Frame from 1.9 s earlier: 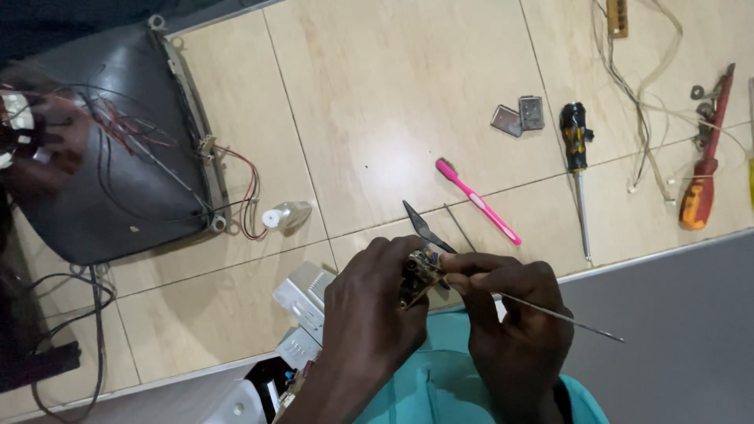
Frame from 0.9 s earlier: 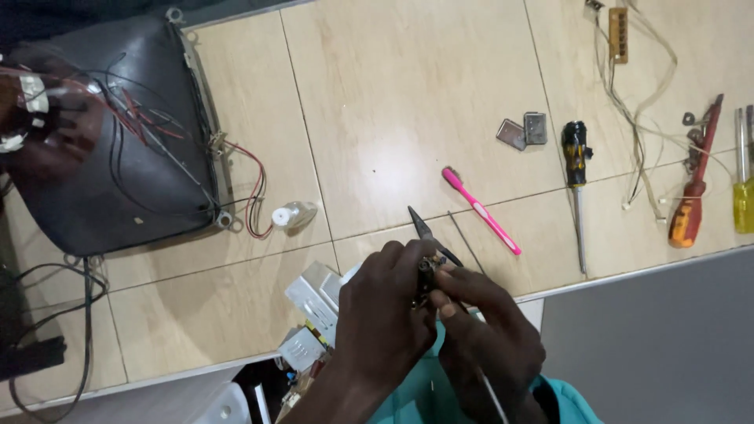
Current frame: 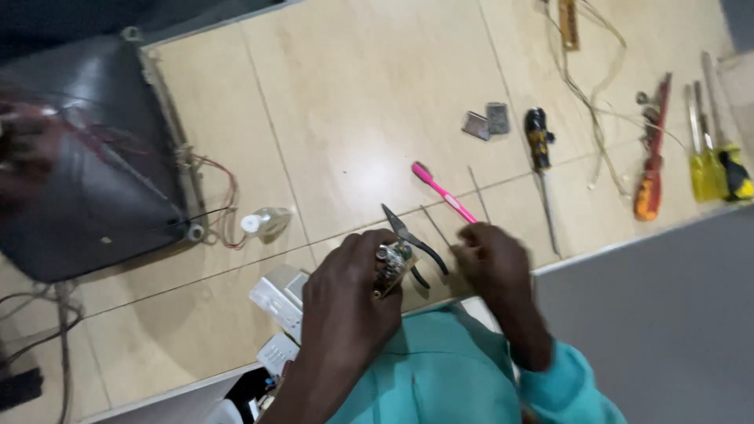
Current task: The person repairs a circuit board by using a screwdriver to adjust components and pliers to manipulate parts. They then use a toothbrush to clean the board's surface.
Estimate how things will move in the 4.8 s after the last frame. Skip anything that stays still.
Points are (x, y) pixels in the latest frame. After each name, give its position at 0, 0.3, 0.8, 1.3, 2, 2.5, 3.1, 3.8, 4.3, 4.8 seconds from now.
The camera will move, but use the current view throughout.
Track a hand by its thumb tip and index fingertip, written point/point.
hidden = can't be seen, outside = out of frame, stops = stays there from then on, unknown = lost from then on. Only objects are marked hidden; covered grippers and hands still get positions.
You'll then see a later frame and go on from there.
thin metal screwdriver rod: (441, 233) (441, 233) (468, 247) (516, 271) (489, 284) (467, 289) (442, 339) (433, 313) (465, 287) (441, 289)
left hand: (388, 287)/(394, 242) (385, 288)/(396, 240) (385, 295)/(392, 243) (389, 300)/(394, 247) (385, 295)/(388, 243) (388, 299)/(384, 238) (381, 300)/(382, 244) (377, 299)/(378, 250) (379, 299)/(380, 254) (381, 305)/(387, 255)
right hand: (459, 245)/(461, 240) (459, 257)/(456, 246) (446, 257)/(457, 255) (464, 263)/(494, 264) (440, 271)/(444, 278) (425, 274)/(430, 284) (423, 311)/(410, 288) (409, 291)/(412, 293) (414, 264)/(440, 275) (401, 274)/(404, 286)

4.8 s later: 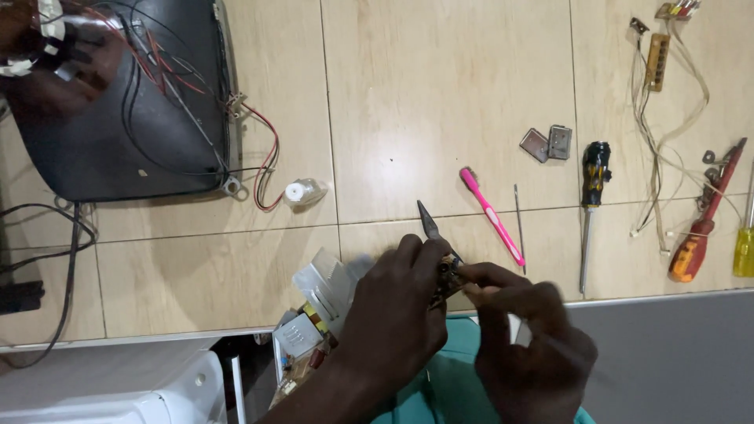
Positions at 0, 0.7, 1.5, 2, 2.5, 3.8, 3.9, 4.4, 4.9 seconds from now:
thin metal screwdriver rod: (524, 316) (565, 294) (539, 311) (520, 324) (517, 329) (508, 368) (511, 369) (551, 346) (534, 331)
right hand: (474, 287)/(475, 299) (503, 276)/(524, 283) (481, 284)/(470, 292) (477, 287)/(474, 294) (469, 292)/(477, 308) (471, 320)/(473, 318) (473, 321)/(478, 321) (491, 305)/(499, 314) (474, 295)/(493, 311)

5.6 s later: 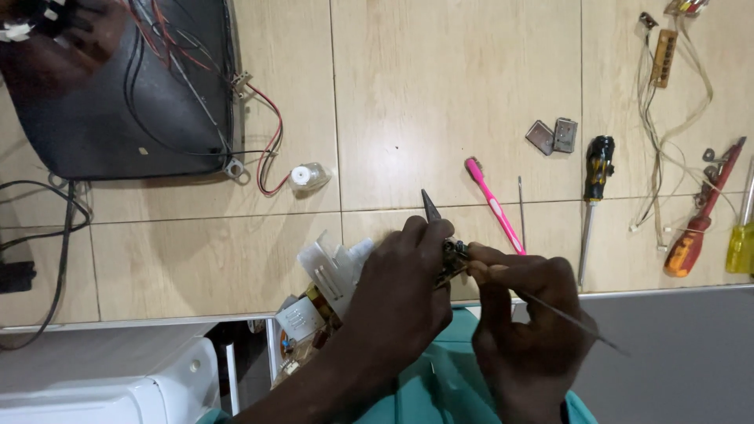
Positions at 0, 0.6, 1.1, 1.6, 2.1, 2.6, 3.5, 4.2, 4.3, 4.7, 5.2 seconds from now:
thin metal screwdriver rod: (540, 302) (552, 306) (563, 309) (559, 309) (529, 336) (533, 337) (540, 339) (483, 364) (487, 365) (504, 366) (552, 310)
left hand: (434, 294)/(451, 245) (434, 291)/(450, 264) (438, 289)/(451, 256) (434, 294)/(450, 259) (432, 296)/(451, 256) (435, 293)/(452, 249) (437, 292)/(455, 253) (433, 292)/(450, 250) (431, 295)/(449, 248) (430, 294)/(451, 251) (438, 297)/(455, 254)
right hand: (486, 262)/(488, 280) (478, 255)/(485, 273) (497, 273)/(509, 284) (486, 274)/(498, 281) (479, 277)/(480, 290) (481, 286)/(489, 289) (483, 288)/(497, 310) (459, 303)/(457, 302) (472, 305)/(469, 289) (475, 288)/(462, 299) (480, 280)/(504, 291)

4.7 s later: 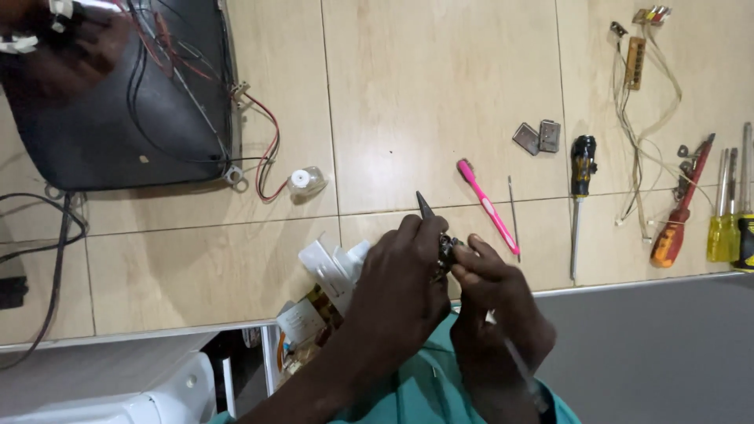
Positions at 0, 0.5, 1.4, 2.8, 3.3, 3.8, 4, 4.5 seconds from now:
circuit board with metal heat sinks: (351, 289) (355, 290) (355, 293) (363, 314) (370, 315) (374, 312) stops
thin metal screwdriver rod: (504, 339) (546, 285) (526, 223) stops
black needle-nose pliers: (426, 211) (426, 211) (426, 211) (529, 372) (521, 380) (492, 382) (491, 380) (500, 371)
left hand: (429, 282)/(448, 239) (437, 285)/(452, 243) (433, 278)/(452, 239) (436, 301)/(462, 247) (436, 309)/(469, 256) (424, 310)/(467, 277) (425, 307)/(468, 277) (429, 312)/(474, 280)
right hand: (473, 270)/(461, 282) (477, 264)/(500, 273) (530, 245)/(537, 247) (553, 382)/(525, 414) (526, 384)/(484, 381) (508, 401)/(450, 365) (505, 400)/(451, 360) (518, 381)/(470, 376)

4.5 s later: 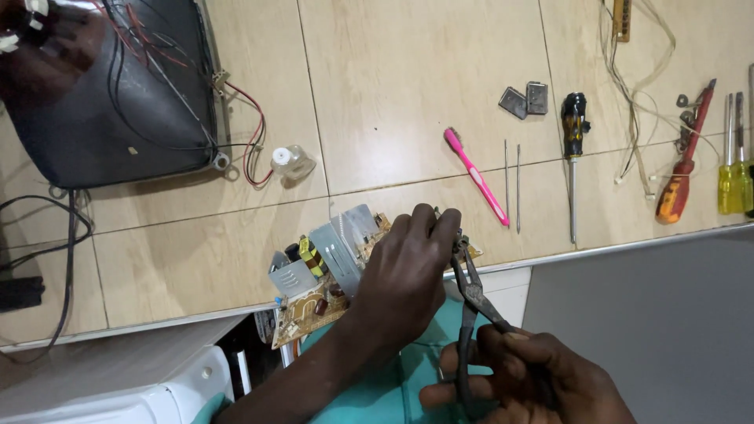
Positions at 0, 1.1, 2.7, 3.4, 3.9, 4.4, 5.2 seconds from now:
circuit board with metal heat sinks: (362, 269) (362, 266) (342, 258) (437, 206) (439, 268) (435, 343) (387, 229)
black needle-nose pliers: (478, 312) (477, 307) (533, 320) (604, 215) hidden hidden (581, 219)
left hand: (415, 270)/(455, 231) (415, 266)/(454, 231) (413, 249)/(441, 196) (446, 268)/(452, 154) (387, 362)/(396, 183) outside/(396, 246) (315, 190)/(337, 181)
right hand: (510, 334)/(462, 334) (507, 322)/(448, 326) (543, 355)/(493, 358) (561, 222)/(540, 223) unknown

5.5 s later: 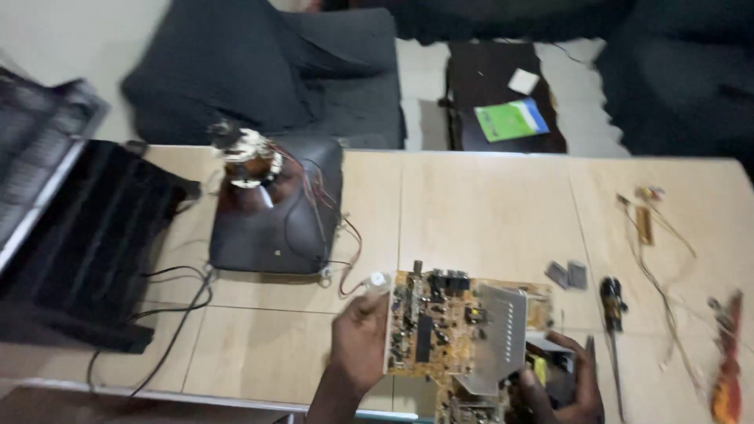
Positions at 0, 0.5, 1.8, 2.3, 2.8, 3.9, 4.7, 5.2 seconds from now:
circuit board with metal heat sinks: (465, 342) (475, 329) (455, 329) (480, 319) (486, 318) (506, 320) (512, 320) (516, 331)
pink toothbrush: hidden hidden (553, 334) (579, 312) (597, 300) (521, 267) (532, 275) (539, 286)
left hand: (381, 297)/(392, 287) (434, 308)/(431, 300) (461, 294)/(433, 260) (471, 326)/(473, 253) (478, 333)/(491, 259) (489, 339)/(503, 269) (497, 337)/(505, 271) (492, 345)/(502, 273)
right hand: (526, 369)/(550, 338) (568, 328)/(562, 322) (554, 344)/(553, 347) (582, 327)/(587, 320) (608, 302)/(613, 296) (522, 263)/(526, 254) (543, 263)/(548, 253) (549, 257)/(551, 255)

